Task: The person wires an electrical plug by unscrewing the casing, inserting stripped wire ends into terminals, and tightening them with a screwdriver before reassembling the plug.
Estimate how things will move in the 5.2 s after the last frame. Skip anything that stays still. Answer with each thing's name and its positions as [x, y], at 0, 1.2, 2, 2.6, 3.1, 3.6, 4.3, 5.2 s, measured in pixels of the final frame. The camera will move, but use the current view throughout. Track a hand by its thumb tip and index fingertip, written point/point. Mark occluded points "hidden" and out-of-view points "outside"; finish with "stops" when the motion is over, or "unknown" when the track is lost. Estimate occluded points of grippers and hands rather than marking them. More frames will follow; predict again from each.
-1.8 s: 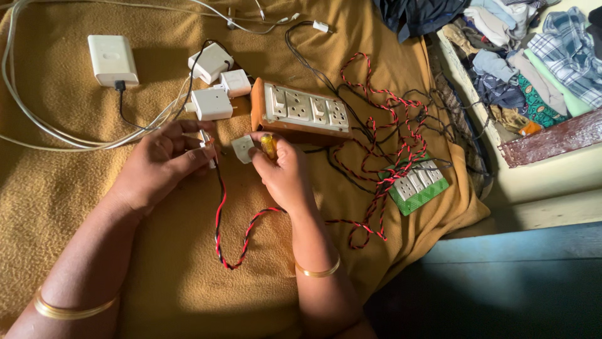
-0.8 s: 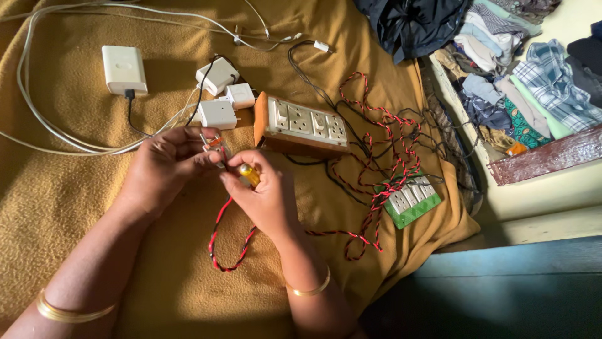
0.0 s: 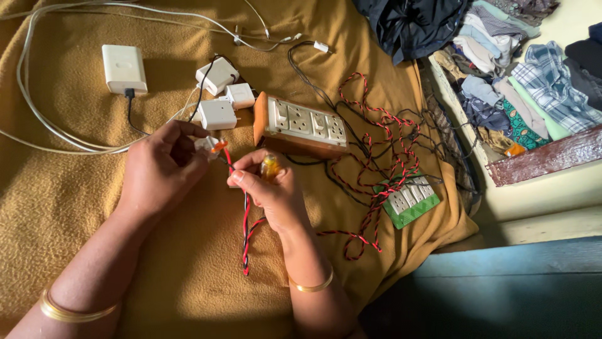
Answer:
yellow screwdriver: [271, 167] [277, 167] [242, 231] [271, 209] [291, 215] [286, 220] [275, 230] [262, 236]
orange two-pin plug insert: [218, 147] [245, 149] [187, 190] [213, 191] [224, 191] stops
white plug casing half: [206, 147] [200, 169] stops
red and black twisted wire: [246, 240] [240, 245] [224, 293] [241, 273] [246, 270] [244, 271] [243, 277] [242, 278]
left hand: [200, 155]/[203, 137] [137, 148]/[146, 145] [180, 200]/[200, 174] [204, 201]/[221, 179] [223, 208]/[225, 177] [221, 208]/[226, 178] [215, 205]/[217, 175] [208, 203]/[217, 187]
right hand: [236, 175]/[238, 170] [246, 166]/[254, 164] [208, 225]/[215, 222] [294, 239]/[272, 196] [272, 210]/[278, 186] [263, 217]/[261, 205] [247, 218]/[248, 210] [233, 220]/[235, 211]

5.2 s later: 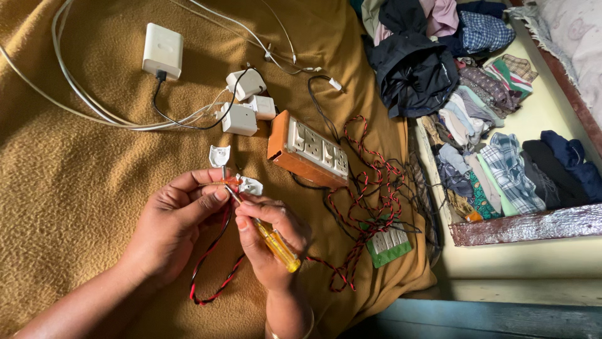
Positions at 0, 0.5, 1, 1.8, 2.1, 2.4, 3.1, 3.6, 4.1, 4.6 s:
yellow screwdriver: [269, 238] [267, 241] [294, 216] [299, 217] [298, 215] [312, 224] [298, 238] [296, 241] stops
orange two-pin plug insert: [230, 182] [231, 182] [240, 187] [242, 206] [240, 209] [233, 199] stops
left hand: [217, 191]/[227, 178] [218, 193]/[225, 186] [218, 190]/[228, 192] [218, 201]/[249, 191] [227, 201]/[244, 204] [215, 191]/[225, 197] [218, 191]/[231, 196] stops
right hand: [243, 215]/[248, 206] [238, 216]/[244, 209] [272, 205]/[270, 199] [280, 208]/[274, 212] [281, 206]/[274, 211] [293, 212]/[286, 208] [264, 227]/[273, 214] [262, 225]/[270, 217] stops

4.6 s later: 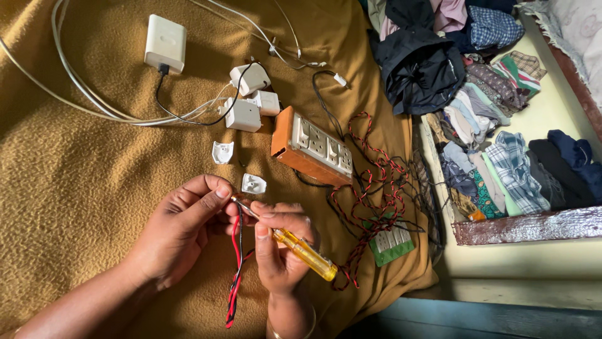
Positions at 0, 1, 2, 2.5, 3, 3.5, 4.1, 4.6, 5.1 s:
yellow screwdriver: [293, 245] [291, 244] [290, 258] [285, 255] [287, 252] [286, 251] [273, 261] [327, 221] [329, 224]
orange two-pin plug insert: [234, 199] [232, 200] [231, 202] [230, 204] [230, 202] [229, 201] [229, 199] [217, 186] [221, 197]
red and black twisted wire: [236, 281] [236, 282] [232, 283] [234, 282] [235, 281] [230, 281] [229, 280] [229, 293] [230, 291]
left hand: [220, 190]/[229, 196] [218, 191]/[228, 196] [217, 193]/[224, 196] [218, 194]/[222, 197] [217, 194]/[225, 198] [216, 192]/[228, 197] [215, 190]/[224, 194] [207, 180]/[213, 188] [209, 195]/[225, 191]
right hand: [262, 224]/[268, 218] [259, 223]/[264, 217] [257, 229]/[263, 224] [251, 223]/[254, 220] [252, 224]/[257, 220] [256, 224]/[258, 220] [242, 223]/[248, 220] [293, 207]/[299, 198] [311, 207]/[315, 200]

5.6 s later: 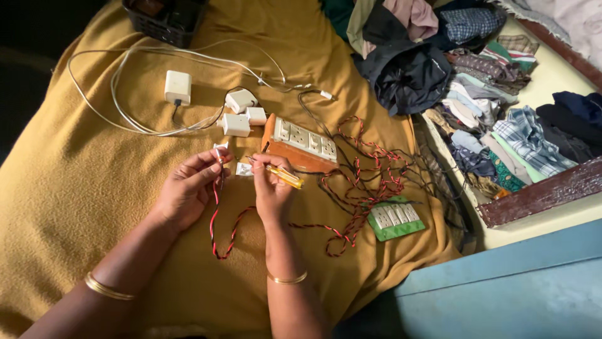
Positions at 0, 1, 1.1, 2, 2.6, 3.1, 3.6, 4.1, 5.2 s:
yellow screwdriver: [280, 173] [269, 151] [272, 154] [264, 161] [263, 164] [262, 166] [262, 162] [257, 163] [264, 158]
orange two-pin plug insert: [220, 158] [220, 128] [220, 129] [223, 131] [225, 133] [223, 132] [221, 131] [222, 133] [229, 134]
red and black twisted wire: [233, 234] [222, 184] [221, 180] [216, 178] [215, 181] [215, 179] [215, 177] [215, 178] [221, 181]
left hand: [214, 167]/[222, 152] [213, 133]/[222, 123] [213, 132]/[223, 124] [217, 135]/[227, 128] [218, 137]/[231, 129] [214, 138]/[226, 131] [214, 136]/[227, 129] [215, 136]/[231, 129] [227, 144]/[229, 132]
right hand: [258, 164]/[261, 160] [249, 139]/[253, 130] [251, 141]/[255, 133] [241, 153]/[242, 144] [241, 154]/[242, 146] [239, 154]/[239, 147] [241, 152]/[242, 144] [233, 153]/[236, 146] [242, 148]/[245, 141]

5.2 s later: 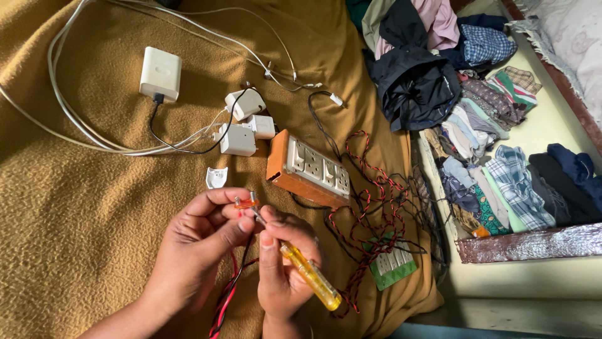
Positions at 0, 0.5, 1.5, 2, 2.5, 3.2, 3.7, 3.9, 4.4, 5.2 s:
yellow screwdriver: [303, 266] [306, 269] [309, 265] [308, 265] [306, 265] [300, 206] [295, 216] [263, 241] [192, 281] [241, 247]
orange two-pin plug insert: [246, 203] [238, 200] [245, 196] [245, 197] [244, 197] [233, 180] [134, 200] [137, 189] [110, 191] [117, 187]
red and black twisted wire: [229, 290] [222, 292] [226, 289] [226, 289] [225, 287] [226, 298] [226, 311] [215, 310] [159, 327] [204, 303]
left hand: [243, 223]/[245, 196] [243, 221]/[238, 187] [239, 218]/[242, 179] [239, 219]/[244, 181] [239, 218]/[245, 183] [235, 195]/[239, 171] [136, 210]/[161, 183] [141, 197]/[168, 177] [84, 194]/[169, 170] [99, 187]/[158, 164]
right hand: [268, 238]/[274, 226] [273, 240]/[279, 228] [274, 238]/[282, 226] [274, 238]/[279, 226] [274, 238]/[281, 228] [284, 199]/[291, 186] [304, 210]/[305, 199] [270, 242]/[275, 232] [154, 319]/[180, 288] [243, 286]/[240, 285]

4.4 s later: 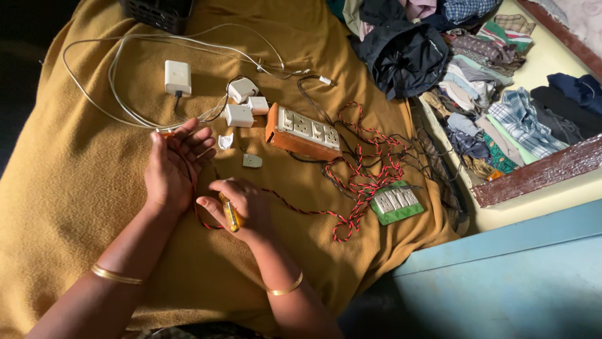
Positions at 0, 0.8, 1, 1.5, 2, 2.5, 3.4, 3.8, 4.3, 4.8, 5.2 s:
yellow screwdriver: [229, 212] [259, 185] [281, 156] [284, 154] [284, 154] [284, 154] [284, 154] hidden hidden hidden hidden
orange two-pin plug insert: [165, 135] [168, 133] [166, 131] [189, 133] [173, 136] [168, 139] [204, 136] [283, 109] [282, 123] [275, 128] [272, 131]
red and black twisted wire: [207, 224] [235, 212] [237, 205] [233, 219] [259, 188] [252, 189] [218, 220] [260, 184] [277, 177] [268, 186] [265, 185]
left hand: [151, 133]/[196, 123] [158, 131]/[189, 120] [157, 128]/[188, 118] [179, 133]/[208, 124] [153, 135]/[197, 119] [146, 139]/[176, 121] [191, 136]/[209, 127] [266, 91]/[287, 97] [258, 108]/[272, 111] [270, 130]/[272, 126] [266, 132]/[269, 134]
right hand: [199, 199]/[213, 188] [251, 182]/[249, 180] [276, 169]/[292, 179] [238, 169]/[238, 162] [195, 181]/[195, 175] [197, 181]/[196, 170] [207, 154]/[215, 140] [287, 126]/[293, 117] [288, 138]/[293, 131] [281, 143]/[285, 142] [279, 142]/[285, 144]

